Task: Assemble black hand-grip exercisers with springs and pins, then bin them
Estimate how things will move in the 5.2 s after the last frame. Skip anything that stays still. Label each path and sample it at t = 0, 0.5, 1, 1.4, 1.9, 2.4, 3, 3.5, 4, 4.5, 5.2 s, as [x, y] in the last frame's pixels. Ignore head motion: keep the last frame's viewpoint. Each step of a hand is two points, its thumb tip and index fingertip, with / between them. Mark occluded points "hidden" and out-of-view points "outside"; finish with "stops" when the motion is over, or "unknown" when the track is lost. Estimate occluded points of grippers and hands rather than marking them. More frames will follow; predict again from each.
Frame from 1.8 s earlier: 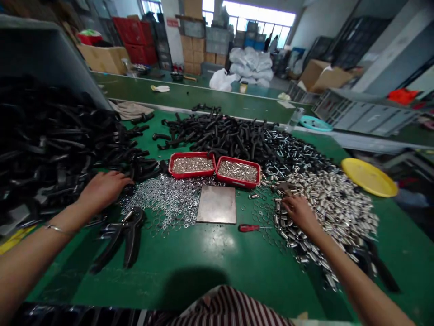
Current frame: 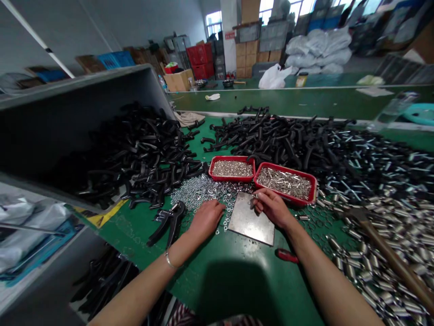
black grip handle with adjuster slot: hidden hidden hidden hidden hidden [184, 156] [244, 217] [247, 209] [257, 204] [258, 208] [252, 210]
silver coil spring: [253, 202] [255, 203] [252, 204] [253, 205] [253, 205] [249, 201] [251, 202] [244, 185] [253, 188] [253, 188] [246, 187]
left hand: [221, 210]/[223, 208] [226, 204]/[226, 206] [253, 201]/[252, 199] [251, 204]/[251, 201] [218, 184]/[215, 176] [195, 158]/[190, 153] [255, 202]/[252, 198] [253, 192]/[254, 197] [259, 191]/[263, 194] [257, 191]/[260, 191] [255, 187]/[256, 192]
right hand: [260, 195]/[257, 194] [260, 195]/[258, 196] [256, 200]/[256, 200] [257, 198]/[255, 200] [257, 197]/[255, 196] [254, 198]/[253, 195] [259, 199]/[259, 198] [299, 226]/[299, 224] [279, 204]/[278, 202] [261, 204]/[261, 201] [330, 194]/[326, 192]

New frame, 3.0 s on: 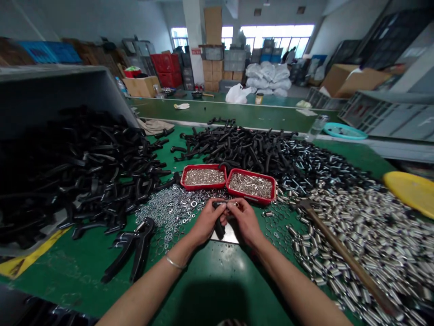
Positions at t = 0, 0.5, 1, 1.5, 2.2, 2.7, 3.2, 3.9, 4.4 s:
black grip handle with adjuster slot: [219, 223] [221, 215] [230, 208] [231, 211] [226, 214] [225, 214] [223, 217] [225, 217] [229, 217]
silver coil spring: [224, 206] [216, 191] [226, 194] [227, 194] [220, 194] [218, 191] [221, 192] [219, 195] [224, 199]
adjusting bolt with black knob: hidden hidden hidden hidden hidden [232, 199] [231, 204] [229, 214] [233, 214]
left hand: [227, 206]/[225, 203] [225, 197]/[226, 201] [230, 195]/[235, 198] [228, 196]/[232, 195] [226, 192]/[228, 196] [224, 189]/[226, 194] [227, 192]/[228, 195] [225, 195]/[226, 200] [230, 202]/[230, 208]
right hand: [231, 203]/[231, 202] [266, 222]/[266, 221] [248, 205]/[247, 204] [232, 208]/[233, 204] [286, 191]/[283, 190] [236, 200]/[237, 195] [233, 208]/[229, 204] [229, 210]/[230, 218] [232, 220]/[236, 223]

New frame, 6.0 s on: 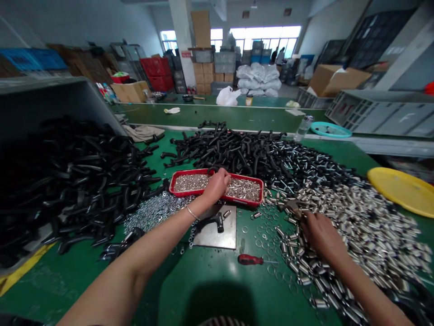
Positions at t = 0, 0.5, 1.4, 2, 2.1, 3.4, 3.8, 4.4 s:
wooden-handled hammer: [324, 246] [297, 229] [261, 238] [260, 247] stops
black grip handle with adjuster slot: [213, 220] [211, 221] [215, 222] [221, 238] [221, 234] [213, 250] [227, 235] [227, 242]
black grip handle with hooked end: [212, 172] [212, 172] [212, 172] [212, 172] [211, 169] [210, 219] [209, 235] [209, 241]
silver coil spring: [227, 214] [227, 214] [233, 211] [237, 210] [233, 210] [223, 217] [222, 220] hidden
left hand: [228, 177]/[229, 179] [218, 209]/[215, 212] [221, 232]/[218, 204] [210, 188]/[213, 184] [207, 172]/[210, 166] [202, 193]/[209, 198] [216, 203]/[217, 210] [219, 210]/[221, 216]
right hand: [304, 222]/[304, 219] [282, 204]/[284, 206] [244, 223]/[237, 209] [229, 213]/[225, 216] [231, 210]/[228, 212] [224, 214]/[218, 226] [228, 207]/[229, 214] [225, 213]/[229, 222]

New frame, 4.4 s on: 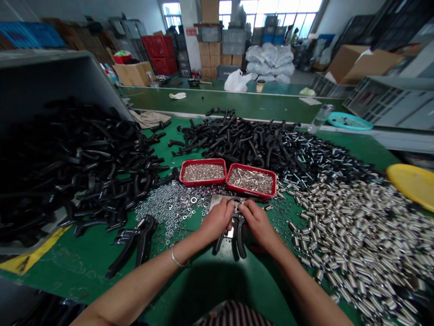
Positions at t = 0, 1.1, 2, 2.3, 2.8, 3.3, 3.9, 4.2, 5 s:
wooden-handled hammer: [276, 242] [276, 242] [276, 242] [276, 242] [276, 242] [276, 242] [276, 242] [274, 235] [272, 233]
black grip handle with adjuster slot: [240, 235] [223, 230] stops
black grip handle with hooked end: [222, 233] [213, 219] [213, 219] [213, 219] [215, 216] [223, 211] [226, 209] stops
left hand: [233, 203]/[235, 209] [236, 181]/[236, 183] [215, 192]/[215, 193] [210, 202]/[209, 201] [219, 207]/[218, 211] [222, 208]/[219, 212] [226, 210]/[222, 213] [228, 211]/[224, 213] [229, 210]/[225, 214]
right hand: [240, 206]/[244, 215] [248, 179]/[250, 180] [239, 203]/[237, 204] [236, 201]/[236, 204] [233, 202]/[234, 205] [236, 201]/[237, 205] [244, 209]/[247, 205] [261, 221]/[266, 221] [256, 220]/[258, 220]

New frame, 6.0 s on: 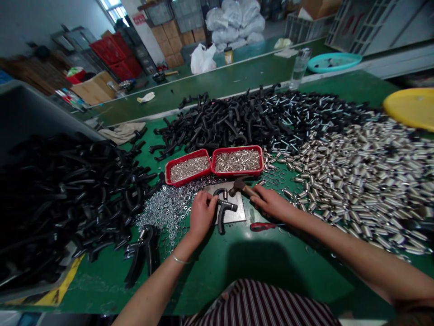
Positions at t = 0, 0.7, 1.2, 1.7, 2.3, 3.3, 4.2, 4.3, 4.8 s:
wooden-handled hammer: [271, 207] [273, 209] [261, 206] [258, 206] [304, 185] stops
red-handled screwdriver: [267, 225] [267, 225] [267, 225] [267, 225] [267, 225] [226, 180] [227, 173] [230, 179] [225, 194]
black grip handle with hooked end: [217, 195] [217, 195] [213, 202] [211, 202] [210, 215] [205, 210] [200, 213] [199, 214] [198, 209]
adjusting bolt with black knob: [233, 207] [233, 208] [234, 208] [232, 210] [209, 201] hidden hidden hidden hidden
left hand: [216, 197]/[214, 204] [219, 198]/[217, 203] [226, 212]/[209, 192] [224, 211]/[206, 189] [214, 207]/[211, 196] [218, 207]/[214, 197] stops
right hand: [252, 198]/[251, 197] [252, 196]/[250, 197] [245, 205]/[233, 192] [241, 205]/[230, 197] [269, 226]/[268, 220] [217, 182]/[223, 182] [216, 177]/[221, 179] [220, 183]/[226, 181] [215, 195]/[220, 191]

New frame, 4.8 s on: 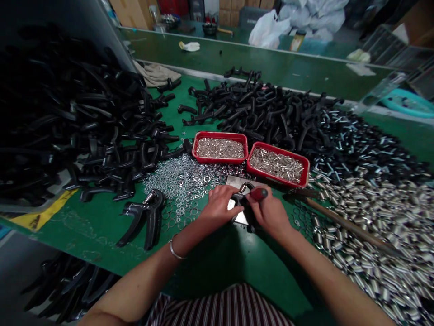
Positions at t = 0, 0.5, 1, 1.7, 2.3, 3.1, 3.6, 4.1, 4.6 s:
red-handled screwdriver: [256, 196] [285, 201] [283, 202] hidden hidden [292, 211] stops
black grip handle with adjuster slot: [249, 214] [249, 212] [263, 214] [263, 214] [256, 219] [255, 218] [250, 222] [248, 218] [252, 213]
black grip handle with hooked end: [236, 205] [237, 203] [248, 208] [248, 208] [240, 213] [238, 212] [236, 207] stops
left hand: [242, 208]/[240, 192] [243, 205]/[240, 192] [228, 169]/[232, 166] [219, 146]/[219, 149] [239, 197]/[237, 198] [241, 200]/[240, 202] [230, 199]/[241, 200] [228, 181]/[234, 178] [216, 147]/[213, 149]
right hand: [250, 194]/[254, 191] [272, 205]/[269, 204] [283, 193]/[281, 190] [234, 149]/[235, 149] [245, 166]/[243, 166] [251, 200]/[247, 201] [245, 204]/[247, 202] [259, 216]/[253, 208] [327, 218]/[327, 214]

